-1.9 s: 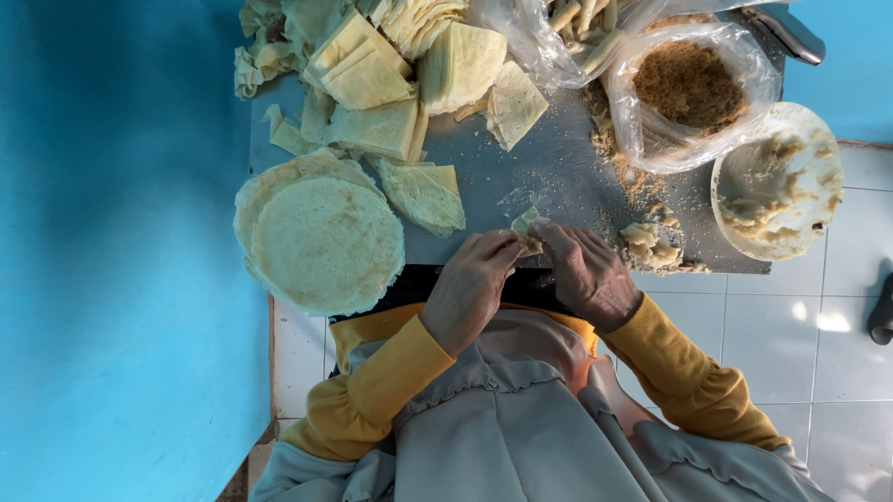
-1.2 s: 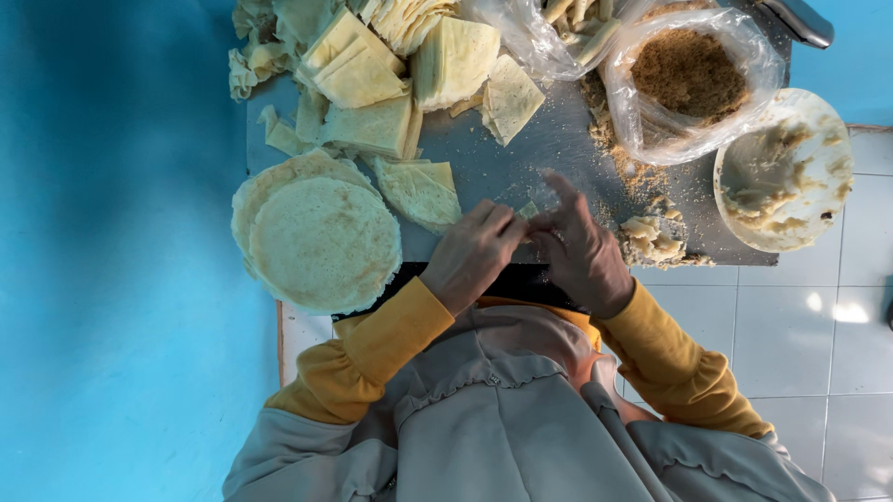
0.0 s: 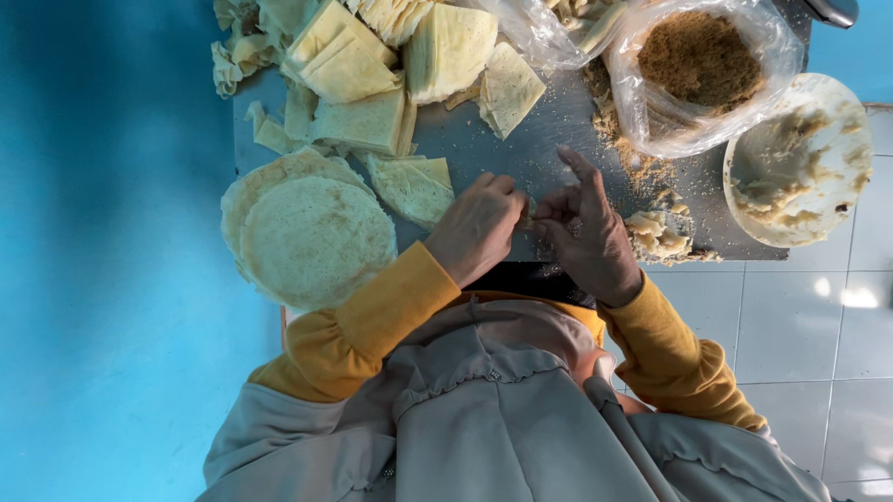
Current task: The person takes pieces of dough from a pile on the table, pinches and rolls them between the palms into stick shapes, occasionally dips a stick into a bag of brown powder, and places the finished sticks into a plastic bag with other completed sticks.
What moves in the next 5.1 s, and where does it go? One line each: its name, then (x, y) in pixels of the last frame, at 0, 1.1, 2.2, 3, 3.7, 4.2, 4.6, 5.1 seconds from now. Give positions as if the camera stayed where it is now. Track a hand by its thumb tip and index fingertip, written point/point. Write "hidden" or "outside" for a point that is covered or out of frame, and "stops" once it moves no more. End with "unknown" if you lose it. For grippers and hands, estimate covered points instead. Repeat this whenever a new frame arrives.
thin pale dough wrapper: (509, 89) (509, 89) (499, 125) (497, 183) (534, 198) (531, 199) (526, 199) (523, 223)
left hand: (503, 223)/(518, 213) (542, 211)/(535, 151) (477, 159)/(471, 129) (477, 173)/(473, 161) (523, 220)/(525, 201) (522, 189)/(514, 192) (517, 186)/(509, 183) (490, 236)/(499, 224)
right hand: (542, 227)/(563, 155) (540, 237)/(551, 170) (533, 119)/(562, 49) (533, 191)/(543, 129) (549, 218)/(565, 146) (533, 220)/(558, 128) (555, 192)/(568, 116) (614, 218)/(595, 185)

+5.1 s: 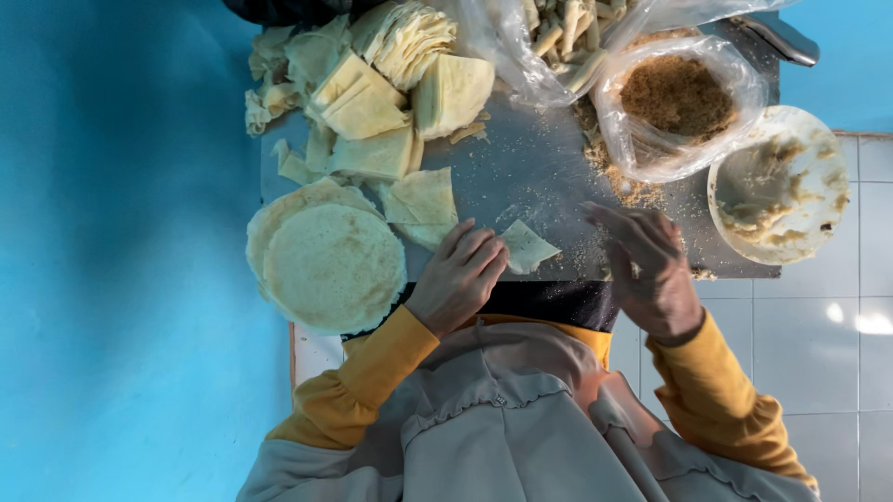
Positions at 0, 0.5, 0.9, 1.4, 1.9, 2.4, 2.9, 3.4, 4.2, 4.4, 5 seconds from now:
left hand: (495, 261)/(503, 250) (503, 291)/(508, 257) (504, 290)/(519, 260) (507, 295)/(526, 265) (503, 293)/(519, 260) (490, 293)/(510, 263) (499, 264)/(484, 254) (498, 266)/(488, 259) (512, 279)/(523, 261) (503, 276)/(521, 257) (513, 284)/(527, 256)
right hand: (612, 242)/(592, 210) (677, 314)/(643, 274) (651, 284)/(614, 273) (549, 257)/(528, 224) (561, 254)/(553, 207) (694, 121)/(693, 109) (679, 104)/(707, 87) (533, 284)/(524, 252) (572, 257)/(564, 216) (570, 257)/(563, 210) (555, 264)/(553, 223)

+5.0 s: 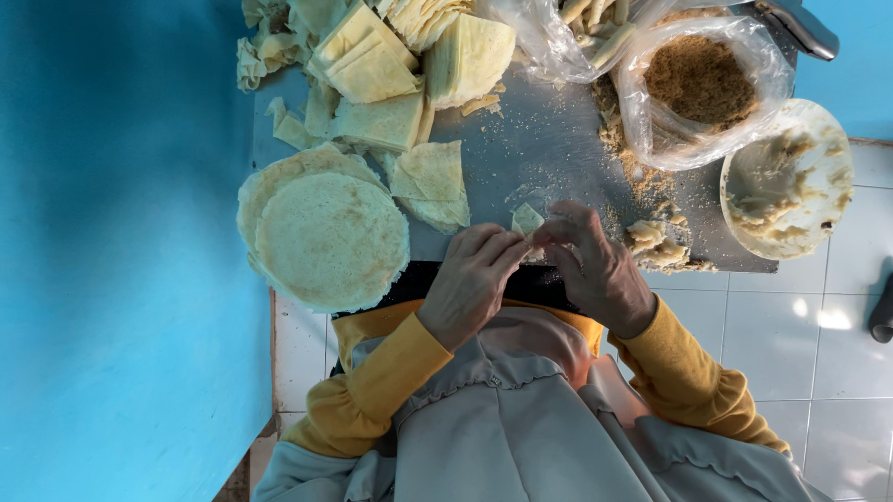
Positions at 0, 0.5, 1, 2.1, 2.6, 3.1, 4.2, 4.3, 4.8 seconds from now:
thin pale dough wrapper: (431, 170) (431, 170) (431, 170) (431, 170) (431, 170) (431, 170) (431, 170) (431, 170) (520, 241)
left hand: (510, 267)/(526, 240) (516, 249)/(521, 237) (508, 249)/(517, 235) (506, 238)/(511, 226) (495, 230)/(506, 217) (509, 238)/(508, 219) (446, 253)/(437, 211) (448, 256)/(438, 211) (528, 248)/(510, 194)
right hand: (552, 249)/(554, 207) (530, 247)/(538, 190) (536, 243)/(534, 192) (538, 237)/(539, 195) (546, 222)/(542, 169) (537, 223)/(539, 182) (607, 69)/(629, 12) (497, 170)/(476, 131) (543, 215)/(519, 154)

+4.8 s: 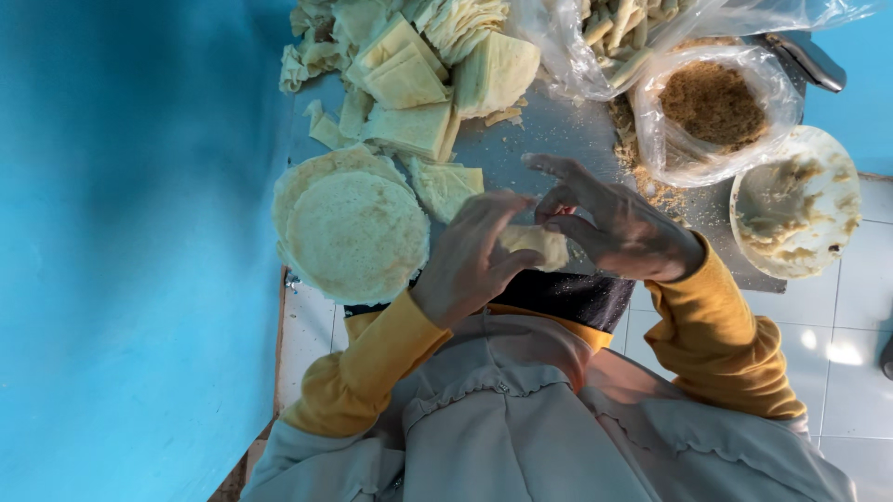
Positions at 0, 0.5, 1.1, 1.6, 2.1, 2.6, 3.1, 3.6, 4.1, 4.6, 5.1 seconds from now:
left hand: (541, 256)/(525, 203) (515, 258)/(495, 216) (494, 282)/(501, 248) (502, 278)/(512, 250) (506, 278)/(518, 250) (507, 278)/(517, 250) (504, 279)/(512, 253) (504, 282)/(500, 259) (511, 258)/(496, 245) (509, 250)/(498, 243) (527, 272)/(530, 244)
right hand: (556, 227)/(535, 167) (603, 219)/(598, 172) (652, 317)/(630, 269) (581, 251)/(545, 225) (571, 234)/(561, 191) (579, 254)/(551, 242) (560, 256)/(527, 224) (681, 119)/(678, 100) (582, 214)/(586, 197) (569, 245)/(576, 232) (578, 239)/(572, 222)

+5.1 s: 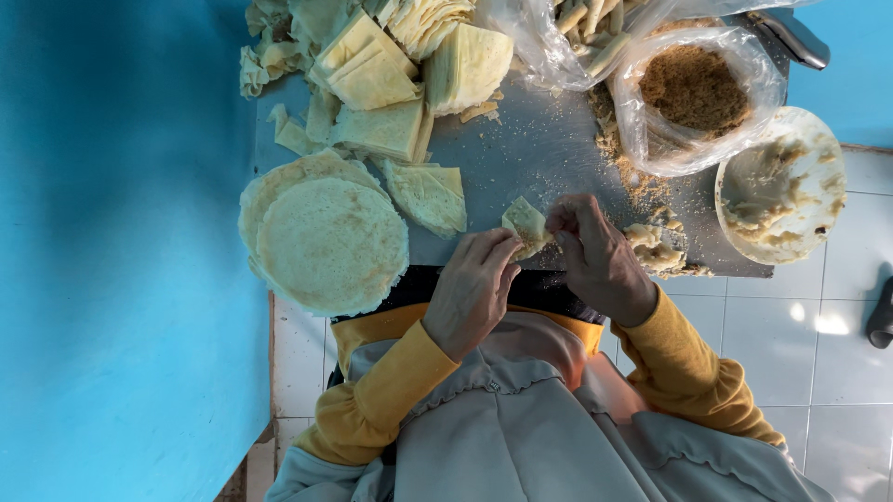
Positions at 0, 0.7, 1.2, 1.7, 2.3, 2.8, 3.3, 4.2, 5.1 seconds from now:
thin pale dough wrapper: (526, 229) (520, 218) (520, 219) (518, 216) (516, 212) (517, 194) hidden hidden hidden
thin pale dough wrapper: hidden hidden hidden hidden hidden hidden (440, 191) (514, 230) (513, 229)
left hand: (515, 268)/(517, 239) (506, 246)/(511, 234) (507, 247)/(510, 234) (502, 244)/(509, 226) (502, 242)/(503, 220) (487, 223)/(463, 165) (437, 250)/(429, 204) (489, 273)/(498, 250) (483, 273)/(497, 249)
right hand: (565, 231)/(558, 214) (531, 241)/(533, 220) (534, 243)/(535, 226) (532, 241)/(532, 223) (533, 240)/(533, 206) (532, 211)/(537, 149) (536, 141)/(520, 102) (681, 262)/(643, 227) (559, 241)/(516, 208)

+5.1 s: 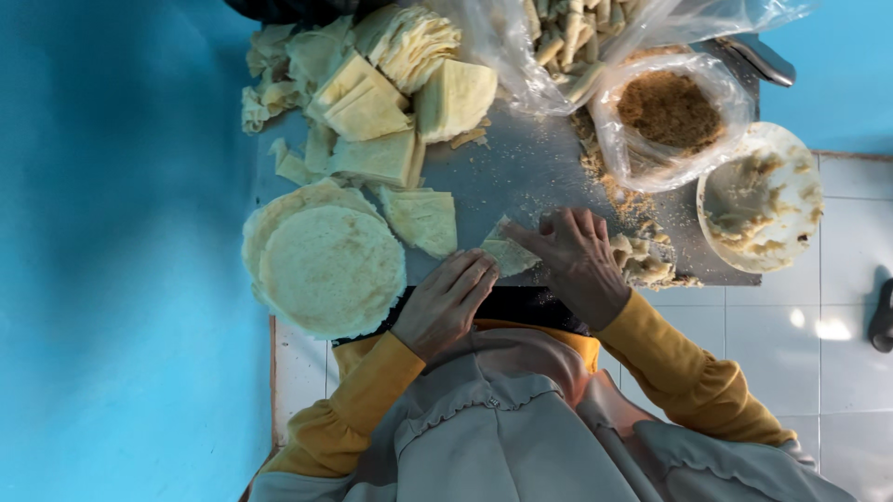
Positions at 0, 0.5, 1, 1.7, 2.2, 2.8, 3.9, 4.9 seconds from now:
left hand: (481, 291)/(493, 267) (484, 290)/(492, 267) (482, 279)/(478, 264) (489, 265)/(478, 257) (494, 264)/(485, 256) (482, 263)/(488, 245) (476, 273)/(482, 249) (481, 278)/(494, 246)
right hand: (554, 256)/(509, 227) (538, 266)/(519, 230) (638, 130)/(652, 90) (518, 251)/(523, 225) (544, 250)/(548, 232) (549, 251)/(542, 214) (504, 263)/(516, 222) (509, 264)/(519, 223)

